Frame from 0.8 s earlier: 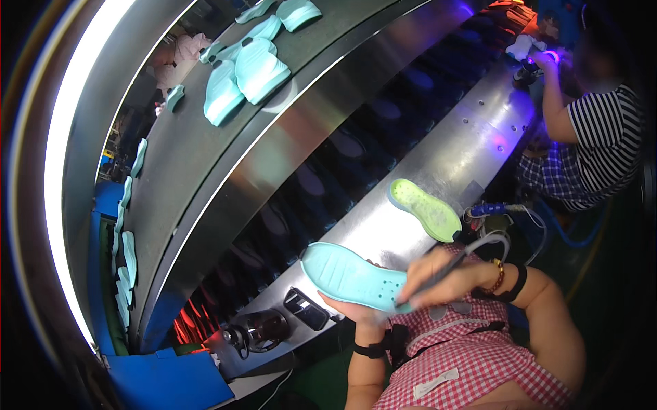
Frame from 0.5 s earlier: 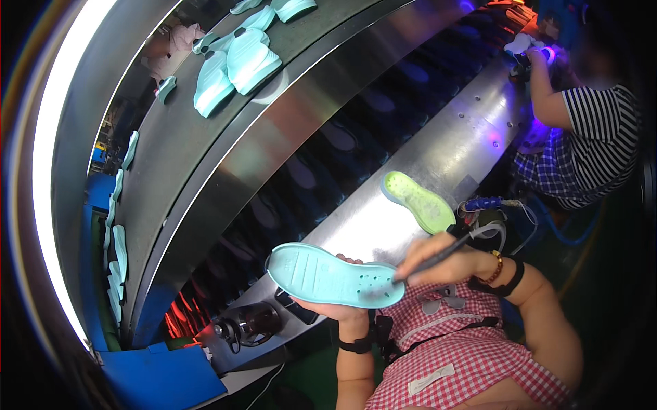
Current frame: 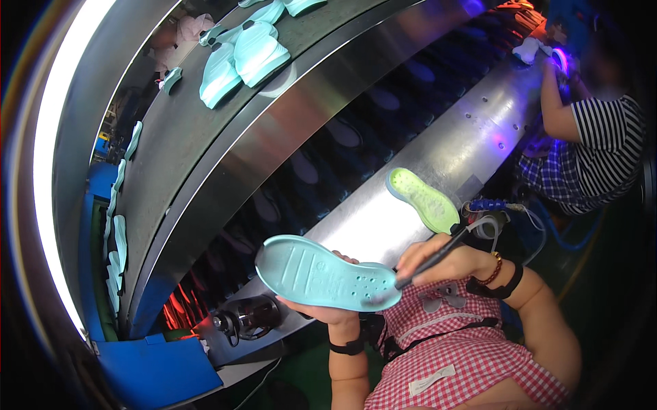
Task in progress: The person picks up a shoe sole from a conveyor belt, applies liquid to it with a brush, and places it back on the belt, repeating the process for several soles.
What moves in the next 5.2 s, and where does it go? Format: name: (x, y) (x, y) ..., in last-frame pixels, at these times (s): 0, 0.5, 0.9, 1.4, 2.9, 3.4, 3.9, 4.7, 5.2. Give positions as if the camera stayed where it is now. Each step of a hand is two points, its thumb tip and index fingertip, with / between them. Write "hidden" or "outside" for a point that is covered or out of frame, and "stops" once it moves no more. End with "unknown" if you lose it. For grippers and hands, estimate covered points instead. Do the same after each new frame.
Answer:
light blue shoe sole: (326, 276) (379, 239) (398, 265) (371, 281) (329, 279) (330, 243) (340, 235) (400, 265) (386, 247)
black-handled brush with tube: (424, 265) (427, 287) (452, 278) (460, 284) (423, 266) (417, 282) (440, 300) (463, 265) (422, 218)
left hand: (279, 294)/(307, 246) (342, 266)/(369, 249) (363, 277)/(385, 265) (308, 293)/(345, 273) (280, 294)/(306, 246) (316, 286)/(334, 247) (318, 270)/(344, 240) (372, 273)/(388, 268) (361, 265)/(385, 251)
right hand: (415, 285)/(402, 279) (421, 301)/(406, 294) (439, 290)/(424, 292) (451, 298)/(438, 293) (420, 284)/(408, 279) (408, 297)/(395, 288) (428, 315)/(414, 311) (455, 272)/(435, 276) (418, 228)/(407, 222)

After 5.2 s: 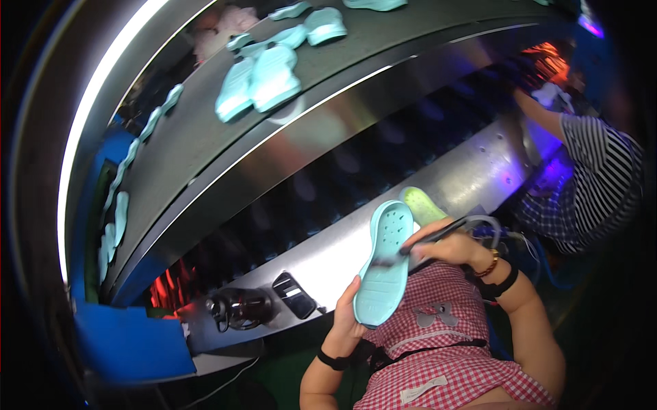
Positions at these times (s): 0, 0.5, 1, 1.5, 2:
light blue shoe sole: (385, 263) (206, 233) hidden hidden hidden
black-handled brush with tube: (423, 241) (445, 236) (429, 229) (441, 213) (447, 206)
light blue shoe sole: (236, 88) (236, 88) (236, 88) (222, 102) (234, 202)
left hand: (358, 277)/(383, 267) (185, 271)/(207, 239) (238, 126)/(205, 114) (254, 119)/(237, 112) (238, 260)/(246, 226)
right hand: (418, 250)/(409, 242) (450, 236)/(438, 231) (440, 227)/(430, 220) (447, 210)/(437, 203) (447, 211)/(440, 197)

